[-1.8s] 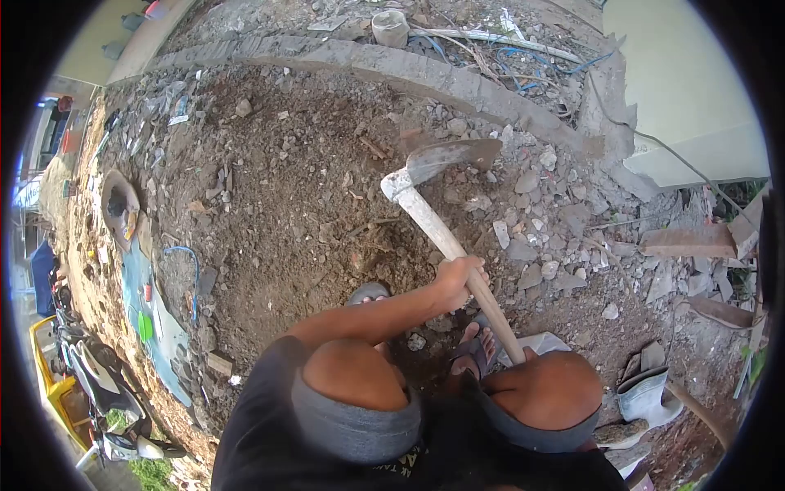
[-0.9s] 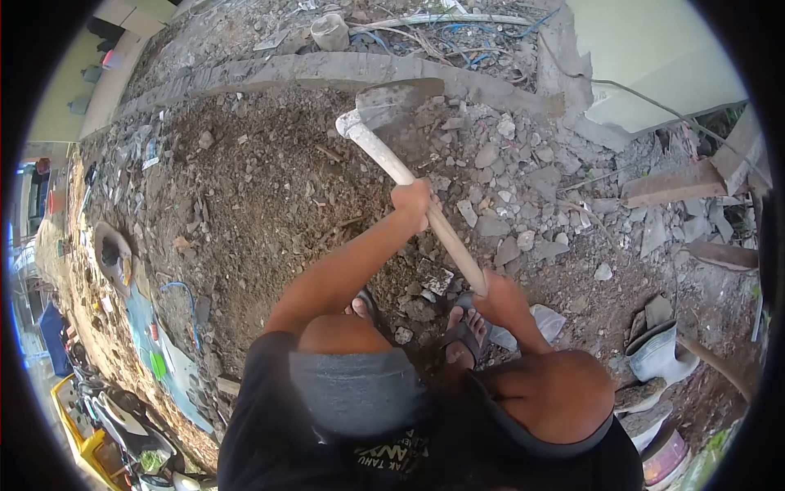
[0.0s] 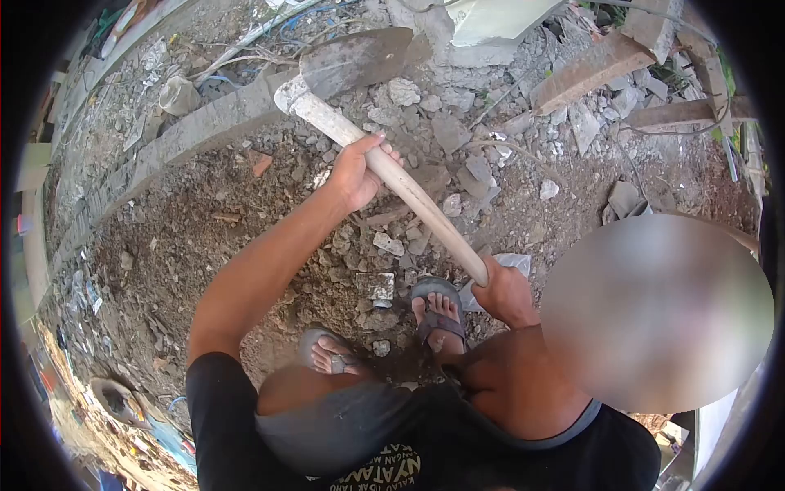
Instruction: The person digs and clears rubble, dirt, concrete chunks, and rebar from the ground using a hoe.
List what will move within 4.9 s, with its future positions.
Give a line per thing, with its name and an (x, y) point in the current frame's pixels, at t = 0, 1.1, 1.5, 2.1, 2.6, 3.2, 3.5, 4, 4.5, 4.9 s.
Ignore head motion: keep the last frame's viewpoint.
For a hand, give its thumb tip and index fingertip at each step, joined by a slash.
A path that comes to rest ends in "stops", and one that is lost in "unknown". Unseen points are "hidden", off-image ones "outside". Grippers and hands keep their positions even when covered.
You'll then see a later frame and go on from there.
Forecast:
wooden-handled hoe: (358, 145) (374, 308) (382, 163) (354, 363) (402, 197) (354, 289) (445, 187) (380, 353) (453, 268) (382, 353)
left hand: (383, 134)/(381, 142) (422, 288)/(417, 300) (403, 174)/(402, 184) (425, 394)/(422, 400) (432, 222)/(426, 236) (430, 312)/(423, 313) (469, 202)/(467, 208) (460, 394)/(453, 399) (492, 288)/(492, 298) (458, 379)/(452, 387)
right hand: (480, 284)/(485, 270) (569, 429)/(578, 410) (477, 316)/(479, 311) (462, 479)/(466, 472) (447, 391)/(448, 386) (491, 433)/(494, 420) (535, 305)/(531, 297) (502, 470)/(504, 462) (541, 387)/(541, 376) (508, 454)/(508, 443)

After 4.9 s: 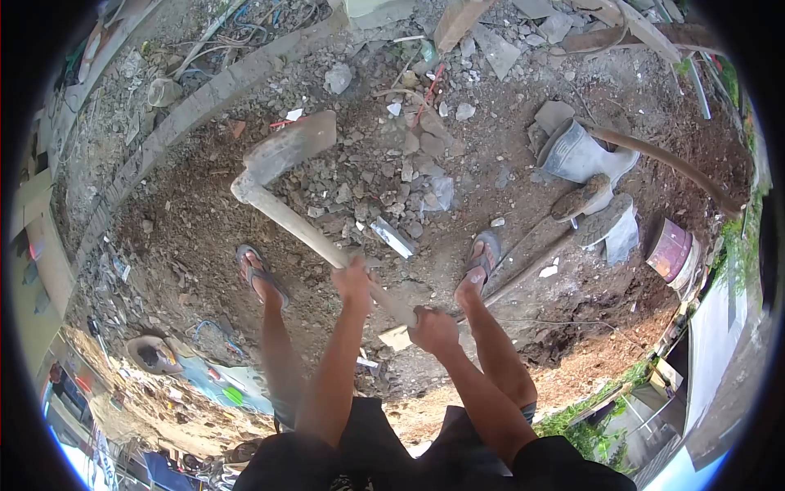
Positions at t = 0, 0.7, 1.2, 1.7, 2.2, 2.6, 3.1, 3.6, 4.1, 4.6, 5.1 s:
wooden-handled hoe: (310, 237) (322, 184) (271, 193) (311, 155) (295, 135) (325, 268) (285, 134) (349, 236) (299, 138) (331, 247) (271, 297)
left hand: (362, 254)/(358, 259) (357, 220)/(356, 227) (320, 213)/(317, 219) (346, 172)/(345, 179) (323, 145)/(323, 149) (360, 307)/(358, 313) (312, 152)/(309, 156) (384, 279)/(380, 286) (342, 160)/(339, 167) (367, 287)/(366, 295) (328, 342)/(324, 350)
right hand: (414, 322)/(417, 315) (387, 315)/(395, 306) (371, 294)/(376, 284) (386, 264)/(393, 256) (357, 223)/(367, 217) (381, 390)/(390, 383) (340, 235)/(347, 232) (403, 371)/(410, 363) (378, 245)/(384, 234) (383, 370)/(392, 361) (364, 400)/(369, 390)

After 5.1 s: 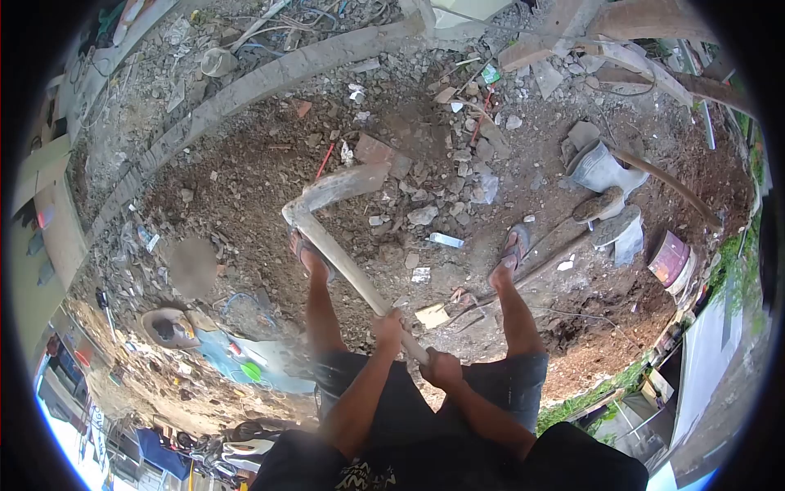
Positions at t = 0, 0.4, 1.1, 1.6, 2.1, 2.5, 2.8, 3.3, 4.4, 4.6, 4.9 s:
wooden-handled hoe: (345, 266) (332, 132) (385, 284) (315, 249) (352, 261) (295, 146) (345, 167) (423, 277) (421, 258) (440, 266) (404, 137)
left hand: (399, 308)/(396, 314) (356, 146)/(355, 150) (415, 327)/(410, 330) (371, 278)/(373, 283) (390, 286)/(389, 296) (325, 170)/(312, 173) (368, 207)/(357, 206) (444, 302)/(442, 307) (443, 279)/(439, 283) (460, 288)/(458, 291) (436, 153)/(433, 159)
right hand: (423, 362)/(427, 353) (384, 206)/(389, 197) (428, 385)/(437, 380) (394, 358)/(400, 350) (415, 386)/(428, 382) (331, 263)/(336, 262) (353, 263)/(356, 264) (430, 389)/(434, 388) (435, 375)/(439, 376) (448, 394)/(452, 394) (453, 260)/(458, 248)

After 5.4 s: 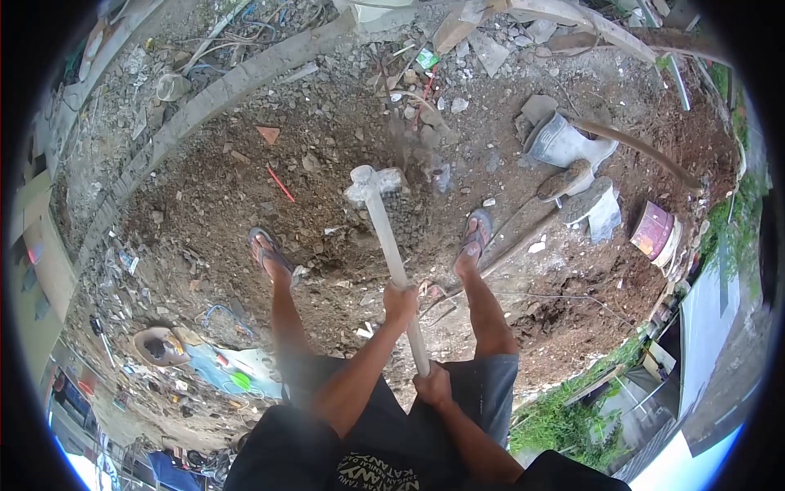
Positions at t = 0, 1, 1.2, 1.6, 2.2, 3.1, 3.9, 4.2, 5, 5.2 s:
wooden-handled hoe: (389, 248) (371, 243) (262, 218) (392, 159) (191, 154) (274, 144) (350, 279) (334, 312) (284, 134) (320, 177)
left hand: (412, 283)/(407, 285) (412, 272)/(408, 277) (321, 232)/(313, 232) (423, 202)/(419, 206) (276, 156)/(271, 162) (331, 156)/(328, 162) (394, 331)/(392, 337) (383, 352)/(382, 358) (327, 152)/(325, 157) (352, 200)/(350, 204)
right hand: (417, 370)/(421, 364) (438, 359)/(441, 351) (397, 307)/(398, 297) (435, 272)/(436, 262) (348, 225)/(348, 212) (392, 222)/(394, 212) (410, 390)/(417, 386) (408, 404)/(413, 399) (370, 213)/(371, 203) (377, 261)/(381, 253)

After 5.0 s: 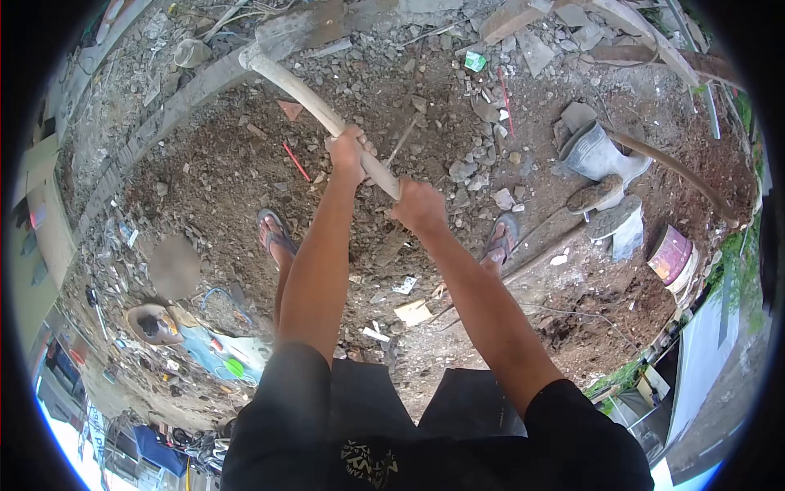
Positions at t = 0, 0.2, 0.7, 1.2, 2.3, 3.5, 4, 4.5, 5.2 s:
wooden-handled hoe: (313, 104) (347, 159) (351, 297) (190, 190) (330, 270) (343, 271) (344, 280) (332, 297) (329, 274)
long-handled T-head tool: (551, 249) (551, 249) (551, 249) (551, 249) (551, 249) (533, 248) (612, 254) (609, 245) (609, 245)
thin bent rusty rebar: hidden hidden hidden hidden hidden (411, 167) (411, 167) (411, 167) (428, 163)
left hand: (360, 130)/(356, 135) (379, 188)/(376, 192) (398, 349)/(396, 354) (230, 211)/(231, 215) (356, 290)/(352, 295) (351, 306)/(349, 309) (364, 306)/(362, 308) (362, 332)/(361, 337) (363, 317)/(353, 314)
right hand: (401, 205)/(404, 193) (401, 258)/(406, 250) (416, 413)/(423, 408) (265, 270)/(270, 255) (368, 346)/(372, 336) (499, 271)/(499, 278) (574, 283)/(576, 278) (378, 371)/(386, 361) (437, 206)/(430, 216)

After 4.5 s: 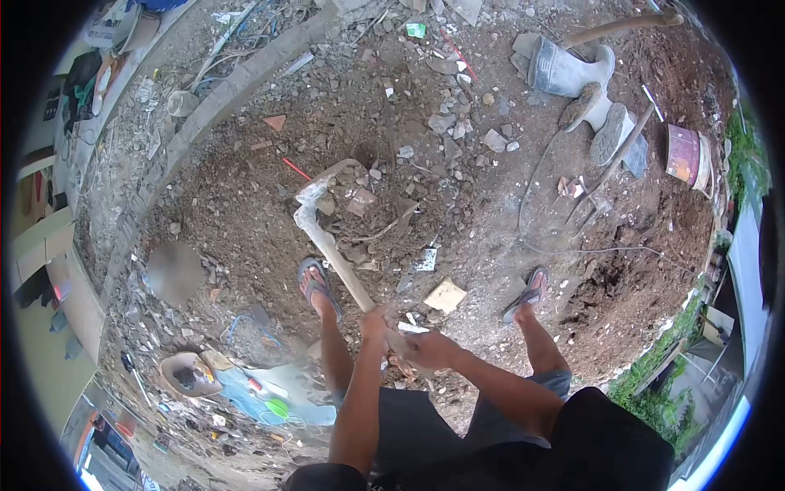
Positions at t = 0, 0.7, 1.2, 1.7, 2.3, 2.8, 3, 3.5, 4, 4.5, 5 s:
wooden-handled hoe: (340, 266) (337, 253) (341, 228) (331, 215) (329, 213) (345, 237) (352, 256) (364, 204) (447, 164) (448, 269) (435, 179)
thin bent rusty rebar: (390, 120) (402, 121) (420, 81) (422, 62) (590, 55) (559, 44) stops
left hand: (384, 304)/(383, 309) (383, 291)/(372, 292) (374, 239)/(368, 242) (352, 222)/(352, 225) (351, 218)/(352, 218) (378, 245)/(371, 248) (390, 271)/(389, 275) (411, 228)/(407, 232) (462, 198)/(458, 203) (475, 345)/(467, 341) (440, 200)/(427, 196)
right hand: (407, 339)/(416, 329) (418, 143)/(415, 153) (443, 133)/(436, 150) (442, 125)/(446, 140) (616, 41)/(619, 37) (409, 300)/(418, 282) (424, 332)/(433, 320) (448, 315)/(457, 305) (489, 250)/(490, 246) (461, 389)/(469, 378) (439, 251)/(441, 250)

